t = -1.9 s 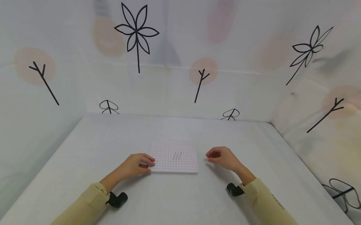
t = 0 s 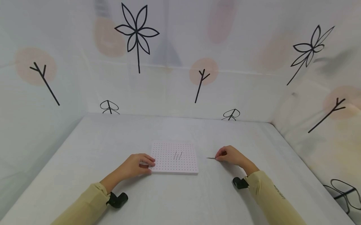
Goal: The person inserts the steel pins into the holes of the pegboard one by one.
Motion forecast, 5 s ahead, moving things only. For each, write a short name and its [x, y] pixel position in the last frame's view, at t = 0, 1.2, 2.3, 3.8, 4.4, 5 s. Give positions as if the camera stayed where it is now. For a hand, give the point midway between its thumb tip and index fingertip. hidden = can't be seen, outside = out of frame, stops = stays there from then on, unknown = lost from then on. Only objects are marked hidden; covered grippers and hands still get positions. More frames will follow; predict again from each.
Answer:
thin steel pin: [214, 158] [214, 153] [199, 153] [185, 154] [183, 155] [182, 156]
right hand: [222, 160] [219, 152] [205, 153] [191, 154] [189, 156] [187, 159]

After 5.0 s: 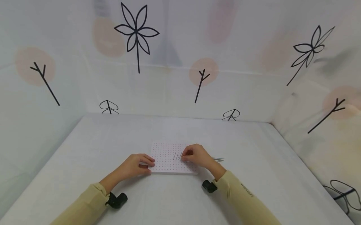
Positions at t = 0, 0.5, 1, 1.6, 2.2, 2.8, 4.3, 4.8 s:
thin steel pin: hidden hidden hidden hidden hidden [215, 158] [216, 154] [209, 153]
right hand: [187, 159] [191, 160] [199, 160] [209, 160] [218, 158] [221, 160] [221, 154] [214, 155]

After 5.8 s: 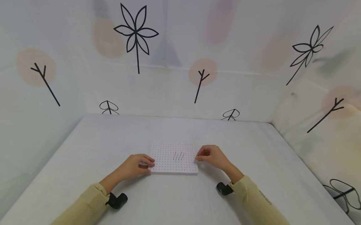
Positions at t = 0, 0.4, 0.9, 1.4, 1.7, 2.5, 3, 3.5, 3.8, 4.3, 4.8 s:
thin steel pin: [196, 158] [191, 158] [186, 157] stops
right hand: [201, 158] [198, 158] [192, 158] [191, 156] [190, 156] [191, 159] [198, 161] [207, 159] [212, 159] [219, 158] [220, 161]

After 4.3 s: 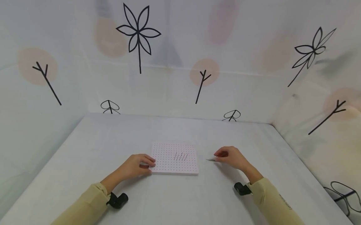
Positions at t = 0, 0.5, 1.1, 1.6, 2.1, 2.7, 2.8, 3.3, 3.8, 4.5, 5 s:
thin steel pin: hidden hidden [214, 161] [214, 159] [215, 152] [208, 150] [206, 151] [197, 157] [188, 160] [178, 159] [176, 159]
right hand: [220, 159] [221, 162] [221, 163] [222, 161] [219, 152] [212, 153] [210, 154] [202, 158] [193, 162] [182, 162] [181, 161]

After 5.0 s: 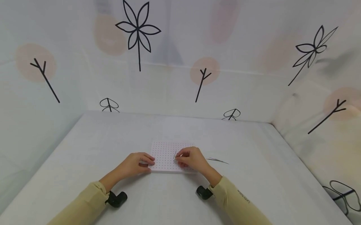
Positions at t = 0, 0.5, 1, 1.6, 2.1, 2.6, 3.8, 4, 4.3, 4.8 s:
right hand: [181, 160] [180, 160] [181, 160] [179, 158] [180, 157] [191, 156] [213, 159] [216, 160] [221, 160] [221, 160]

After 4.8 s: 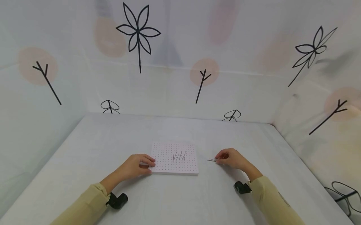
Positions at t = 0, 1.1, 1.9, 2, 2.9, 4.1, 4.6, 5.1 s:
thin steel pin: [216, 159] [218, 155] [205, 155] [204, 155] [191, 156] stops
right hand: [221, 162] [221, 158] [212, 153] [210, 153] [199, 153] [195, 156] [203, 158] [214, 159]

